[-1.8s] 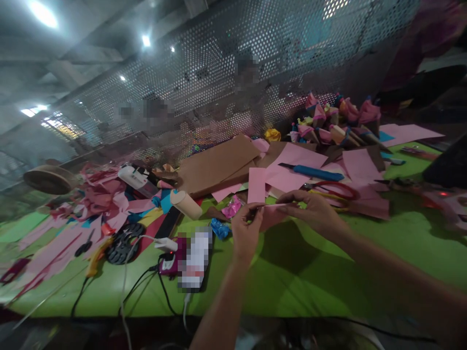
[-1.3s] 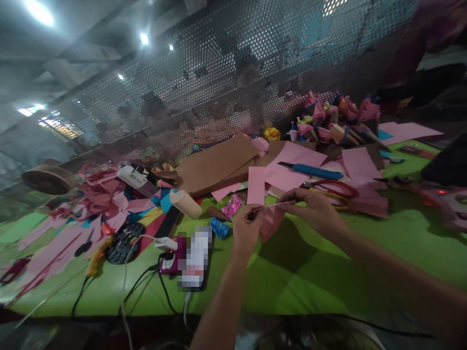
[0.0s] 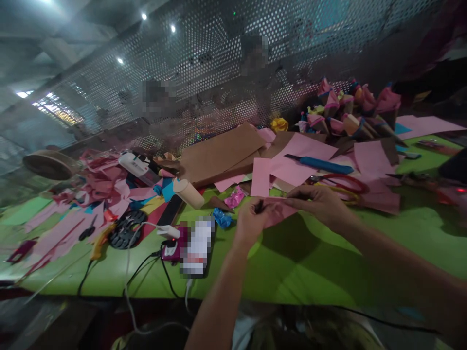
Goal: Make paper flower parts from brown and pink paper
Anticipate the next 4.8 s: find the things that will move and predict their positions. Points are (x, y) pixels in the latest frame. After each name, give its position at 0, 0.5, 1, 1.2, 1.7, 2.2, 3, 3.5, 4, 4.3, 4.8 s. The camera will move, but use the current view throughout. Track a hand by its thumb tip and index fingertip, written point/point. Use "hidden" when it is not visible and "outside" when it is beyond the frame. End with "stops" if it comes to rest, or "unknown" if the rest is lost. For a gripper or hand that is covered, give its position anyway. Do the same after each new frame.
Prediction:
folded pink paper piece: (276, 211) (274, 207) (272, 206) (273, 207) (285, 220) (289, 221) (273, 203) (282, 209) (277, 209) (275, 196) (266, 191)
left hand: (279, 205)/(276, 206) (270, 201)/(269, 203) (270, 200)/(266, 203) (270, 201)/(265, 205) (279, 212)/(283, 214) (278, 221)/(280, 218) (267, 200)/(266, 209) (275, 207)/(275, 215) (265, 198)/(260, 199) (279, 200)/(273, 199) (263, 193)/(262, 202)
right hand: (281, 201)/(285, 207) (283, 202)/(288, 208) (285, 200)/(285, 203) (284, 204)/(287, 206) (276, 208)/(280, 209) (276, 206)/(282, 207) (281, 202)/(289, 203) (278, 204)/(287, 206) (284, 202)/(293, 200) (287, 195)/(297, 194) (281, 200)/(286, 208)

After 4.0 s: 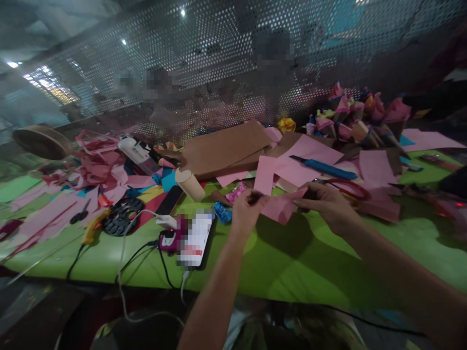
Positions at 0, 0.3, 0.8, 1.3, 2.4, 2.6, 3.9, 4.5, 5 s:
folded pink paper piece: (280, 207) (280, 194) (271, 189) (280, 195) (287, 210) (287, 207) (297, 202) (281, 200) (282, 203)
left hand: (269, 196)/(263, 197) (284, 199)/(276, 197) (268, 191)/(266, 199) (276, 197)/(268, 211) (277, 202)/(276, 212) (281, 201)/(280, 210) (266, 200)/(272, 211) (278, 200)/(274, 209) (275, 202)/(278, 203)
right hand: (290, 200)/(298, 200) (294, 194)/(302, 194) (287, 199)/(289, 207) (284, 203)/(288, 205) (290, 196)/(291, 196) (295, 192)/(297, 192) (301, 188)/(305, 188) (291, 196)/(295, 194) (290, 200)/(288, 193)

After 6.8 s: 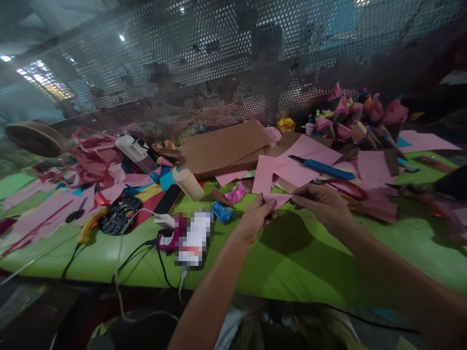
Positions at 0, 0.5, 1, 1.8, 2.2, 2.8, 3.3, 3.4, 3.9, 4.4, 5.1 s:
folded pink paper piece: (277, 200) (276, 199) (278, 201) (277, 201) (276, 203) (278, 203) (281, 199) (281, 196) (283, 197) (293, 205) (281, 195)
left hand: (282, 200)/(275, 203) (280, 200)/(275, 201) (280, 199)/(275, 205) (279, 199)/(275, 205) (280, 200)/(276, 207) (282, 204)/(277, 203) (280, 201)/(276, 203) (283, 202)/(280, 204) (278, 203)/(278, 209) (284, 200)/(282, 212) (284, 199)/(275, 203)

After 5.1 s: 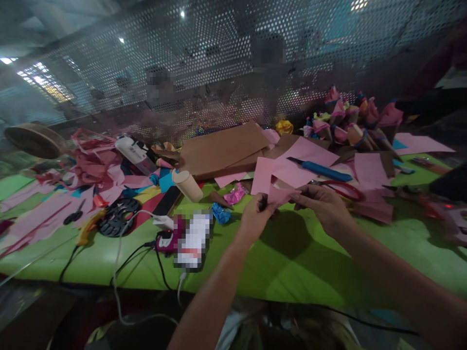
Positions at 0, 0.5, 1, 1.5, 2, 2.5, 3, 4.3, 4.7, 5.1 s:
folded pink paper piece: (279, 196) (281, 192) (288, 193) (284, 193) (286, 193) (280, 191) (286, 196) (288, 190) (283, 194) (281, 201)
left hand: (282, 201)/(273, 205) (278, 203)/(274, 210) (281, 208)/(274, 219) (282, 204)/(278, 215) (284, 203)/(277, 215) (281, 200)/(278, 212) (289, 207)/(281, 215) (262, 195)/(264, 204) (267, 199)/(267, 206) (275, 202)/(274, 211)
right hand: (289, 195)/(290, 196) (292, 192)/(294, 193) (291, 193)/(294, 193) (284, 198)/(287, 194) (289, 192)/(292, 196) (296, 189)/(294, 187) (292, 197)/(291, 188) (292, 195)/(300, 201) (289, 199)/(295, 206) (284, 204)/(285, 204)

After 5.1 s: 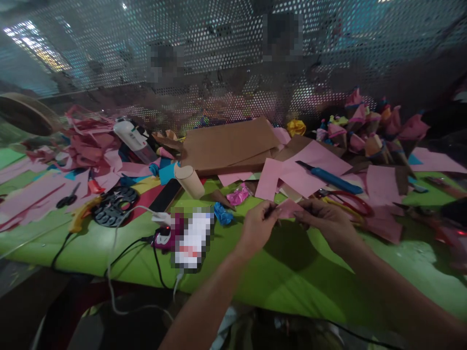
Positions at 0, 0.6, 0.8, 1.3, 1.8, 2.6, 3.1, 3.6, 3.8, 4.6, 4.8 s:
folded pink paper piece: (287, 209) (285, 206) (285, 205) (288, 203) (290, 201) (295, 217) (296, 220) (300, 214) (301, 214) (283, 201) (284, 201)
left hand: (281, 209)/(279, 218) (286, 210)/(280, 216) (288, 209)/(278, 218) (281, 211)/(274, 222) (279, 208)/(279, 216) (284, 222)/(282, 231) (284, 221)/(283, 230) (278, 213)/(276, 225) (277, 208)/(276, 222) (275, 207)/(272, 216) (275, 206)/(272, 216)
right hand: (292, 213)/(291, 212) (293, 214)/(295, 217) (295, 211)/(297, 216) (302, 204)/(306, 211) (302, 204)/(307, 209) (289, 218)/(289, 218) (291, 212)/(291, 215) (301, 202)/(302, 206) (302, 202)/(303, 206) (292, 211)/(295, 216) (295, 210)/(298, 215)

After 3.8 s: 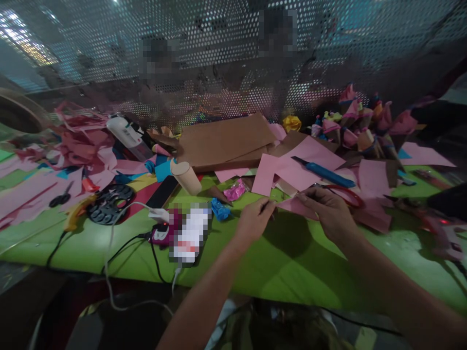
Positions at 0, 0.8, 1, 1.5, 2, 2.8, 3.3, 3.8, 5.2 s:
folded pink paper piece: (296, 207) (279, 196) (280, 196) (281, 196) (283, 195) (275, 207) (281, 199) hidden (247, 214)
left hand: (273, 203)/(272, 216) (271, 201)/(268, 210) (271, 201)/(268, 210) (268, 199)/(266, 209) (267, 195)/(266, 207) (269, 200)/(268, 207) (275, 200)/(270, 207) (327, 256)/(309, 258) (315, 247)/(309, 246)
right hand: (297, 196)/(298, 200) (287, 205)/(290, 209) (290, 203)/(293, 209) (295, 197)/(295, 205) (296, 196)/(297, 203) (286, 207)/(290, 215) (291, 201)/(293, 208) unknown

